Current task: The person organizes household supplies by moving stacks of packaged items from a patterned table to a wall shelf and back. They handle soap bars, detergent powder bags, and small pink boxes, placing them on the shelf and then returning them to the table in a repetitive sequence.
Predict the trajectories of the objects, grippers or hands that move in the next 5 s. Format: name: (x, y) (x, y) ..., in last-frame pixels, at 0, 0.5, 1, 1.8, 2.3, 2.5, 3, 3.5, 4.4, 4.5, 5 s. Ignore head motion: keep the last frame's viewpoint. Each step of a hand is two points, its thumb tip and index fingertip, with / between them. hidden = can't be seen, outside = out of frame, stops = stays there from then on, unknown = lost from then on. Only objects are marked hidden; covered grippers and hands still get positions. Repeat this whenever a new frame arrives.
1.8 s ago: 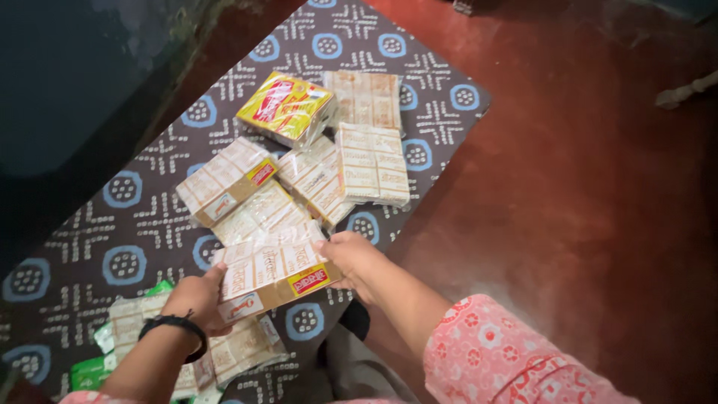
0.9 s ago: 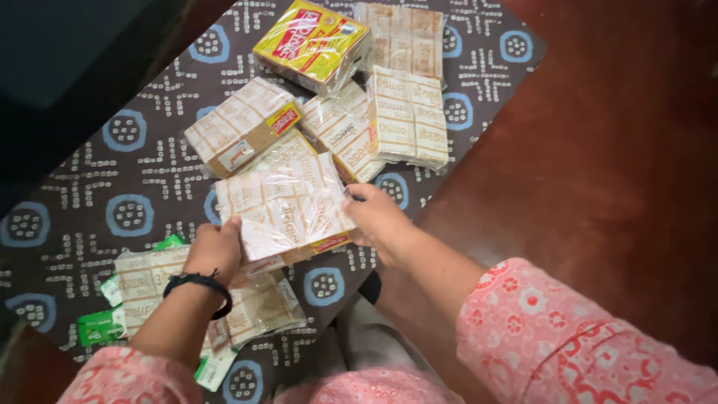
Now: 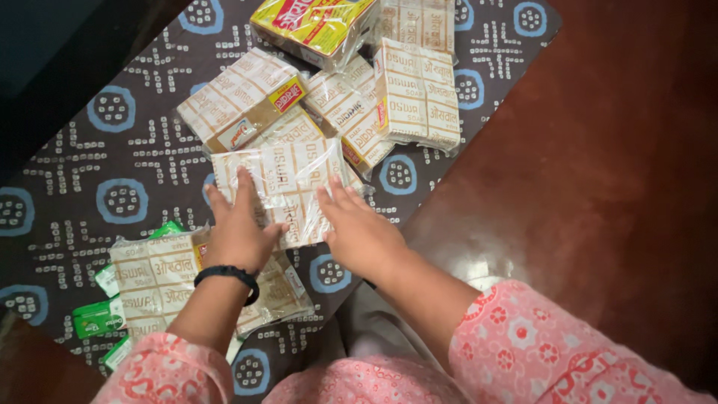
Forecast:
white plastic-wrapped soap multipack: (280, 193) (276, 181) (272, 167) (283, 173) stops
left hand: (287, 228)/(237, 166) (283, 216)/(230, 147) (278, 203)/(228, 129) (257, 205)/(238, 171) (238, 186)/(241, 175) (239, 187)/(242, 179) (248, 202)/(247, 191) (237, 255)/(243, 235) outside outside outside
right hand: (331, 234)/(322, 189) (344, 212)/(315, 172) (338, 203)/(310, 162) (344, 246)/(328, 219) (363, 231)/(342, 204) (379, 230)/(359, 206) (431, 233)/(417, 200) (478, 286)/(450, 233) outside outside outside

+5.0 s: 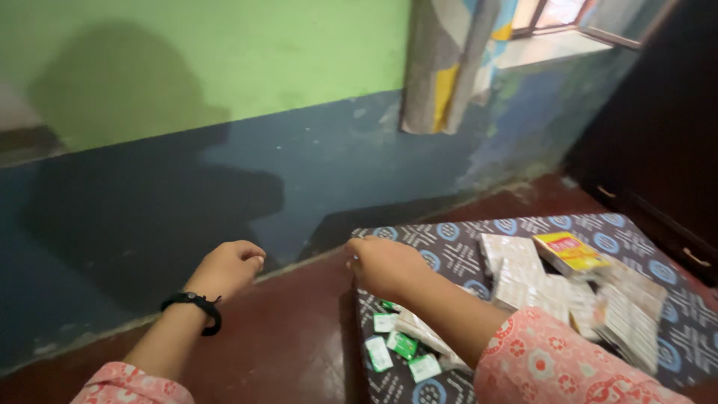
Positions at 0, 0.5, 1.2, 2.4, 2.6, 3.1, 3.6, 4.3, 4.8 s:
left hand: (258, 260)/(260, 256) (204, 228)/(206, 226) (80, 217)/(89, 217) outside outside outside outside outside outside
right hand: (354, 264)/(355, 254) (294, 211)/(291, 200) (183, 200)/(182, 188) outside outside outside outside outside outside

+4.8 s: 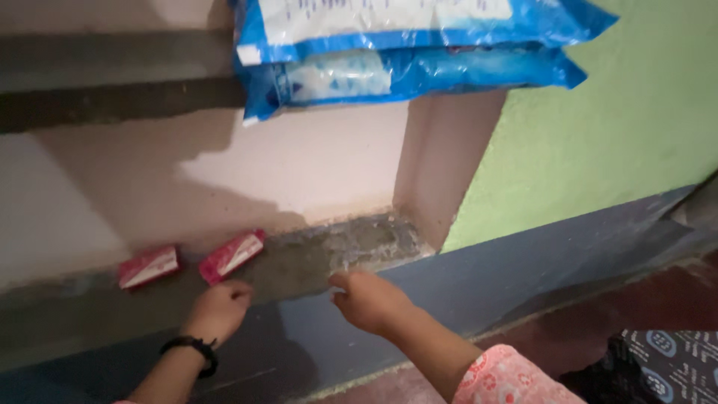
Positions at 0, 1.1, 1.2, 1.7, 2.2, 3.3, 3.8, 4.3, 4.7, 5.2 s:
pink wrapped soap bar: (232, 256) (242, 248) (244, 248) (256, 264) (248, 270) (290, 280) (287, 280) (275, 277) stops
pink wrapped soap bar: (149, 266) (149, 266) (149, 266) (149, 266) (149, 266) (149, 266) (149, 266) (149, 266) (172, 263) (178, 266)
left hand: (246, 299)/(249, 292) (239, 261)/(235, 238) (246, 266)/(240, 237) (263, 275)/(256, 247) (260, 258)/(262, 261) (276, 250)/(287, 260) (244, 260)/(244, 249) (205, 258)/(203, 246) (182, 267)/(175, 249) (185, 277)/(179, 253)
right hand: (335, 300)/(334, 285) (303, 288)/(301, 283) (302, 291)/(300, 286) (299, 289)/(300, 280) (290, 294)/(299, 285) (271, 286)/(295, 280) (267, 284)/(297, 273) (254, 282)/(287, 273) (248, 284)/(276, 267) (253, 288)/(273, 281)

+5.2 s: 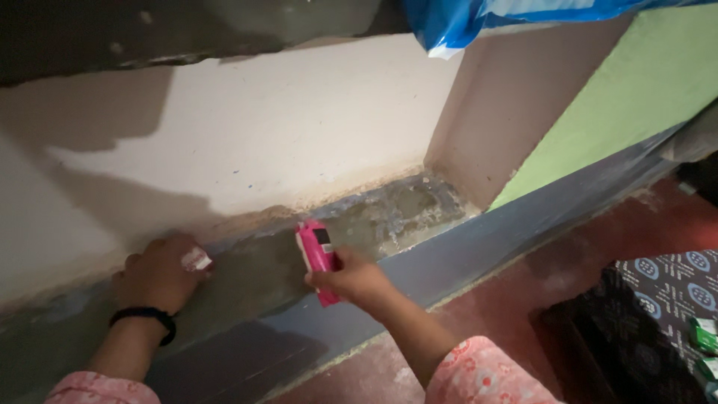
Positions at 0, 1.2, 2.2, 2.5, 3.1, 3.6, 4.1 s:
pink wrapped soap bar: (319, 263) (306, 276) (302, 277) (302, 283) (348, 292) (410, 310) (541, 353)
pink wrapped soap bar: (193, 261) (264, 264) (263, 265) (266, 264) (267, 278) (378, 302) (502, 358)
left hand: (209, 274)/(193, 247) (284, 275)/(259, 257) (282, 272)/(261, 261) (281, 269)/(259, 258) (279, 261)/(269, 257) (389, 276)/(397, 283) (575, 360)/(513, 331)
right hand: (307, 278)/(320, 266) (300, 304)/(314, 278) (289, 307)/(314, 266) (288, 313)/(313, 273) (334, 309)/(350, 302) (403, 318)/(407, 297) outside/(533, 348)

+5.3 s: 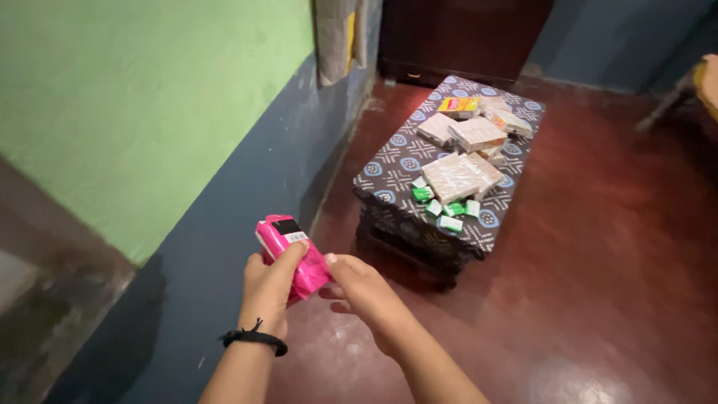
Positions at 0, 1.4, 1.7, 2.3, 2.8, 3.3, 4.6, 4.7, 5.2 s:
pink wrapped soap bar: (293, 254) (471, 158) (484, 146) (482, 104) (480, 107) (506, 99) (484, 139) (483, 141) (486, 153)
pink wrapped soap bar: (283, 283) (469, 181) (481, 167) (476, 117) (475, 118) (502, 110) (475, 148) (474, 150) (469, 159)
left hand: (298, 243)/(290, 248) (472, 149)/(468, 160) (486, 137)/(480, 148) (484, 101)/(482, 112) (483, 104)/(478, 116) (507, 97)/(501, 108) (486, 142)/(479, 148) (485, 145)/(479, 150) (479, 157)/(470, 161)
right hand: (331, 258)/(315, 269) (513, 175)/(495, 175) (523, 167)/(505, 170) (517, 118)/(505, 123) (517, 113)/(505, 119) (534, 102)/(522, 106) (492, 147)/(490, 144) (490, 148)/(489, 145) (483, 163)/(483, 159)

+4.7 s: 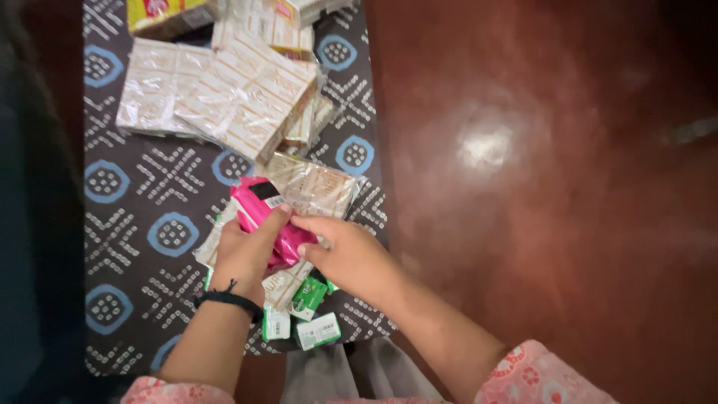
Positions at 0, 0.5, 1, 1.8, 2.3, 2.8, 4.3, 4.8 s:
pink wrapped soap bar: (273, 218) (298, 202) (299, 189) (301, 187) (295, 187) (281, 202) (268, 225) (268, 225)
pink wrapped soap bar: (269, 249) (273, 225) (269, 191) (267, 188) (257, 192) (239, 195) (197, 200) (197, 200)
white plastic-wrapped soap multipack: (260, 265) (260, 265) (260, 265) (260, 265) (239, 253) (211, 261) (190, 274) (190, 274)
left hand: (284, 208)/(281, 211) (290, 204)/(279, 206) (278, 191)/(265, 183) (282, 200)/(241, 184) (268, 206)/(231, 187) (243, 205)/(211, 182) (199, 163)/(207, 156) (148, 124)/(160, 115)
right hand: (302, 250)/(294, 218) (305, 242)/(301, 211) (297, 229)/(289, 200) (307, 231)/(280, 196) (301, 238)/(270, 199) (287, 251)/(256, 228) (234, 205)/(226, 175) (199, 171)/(194, 136)

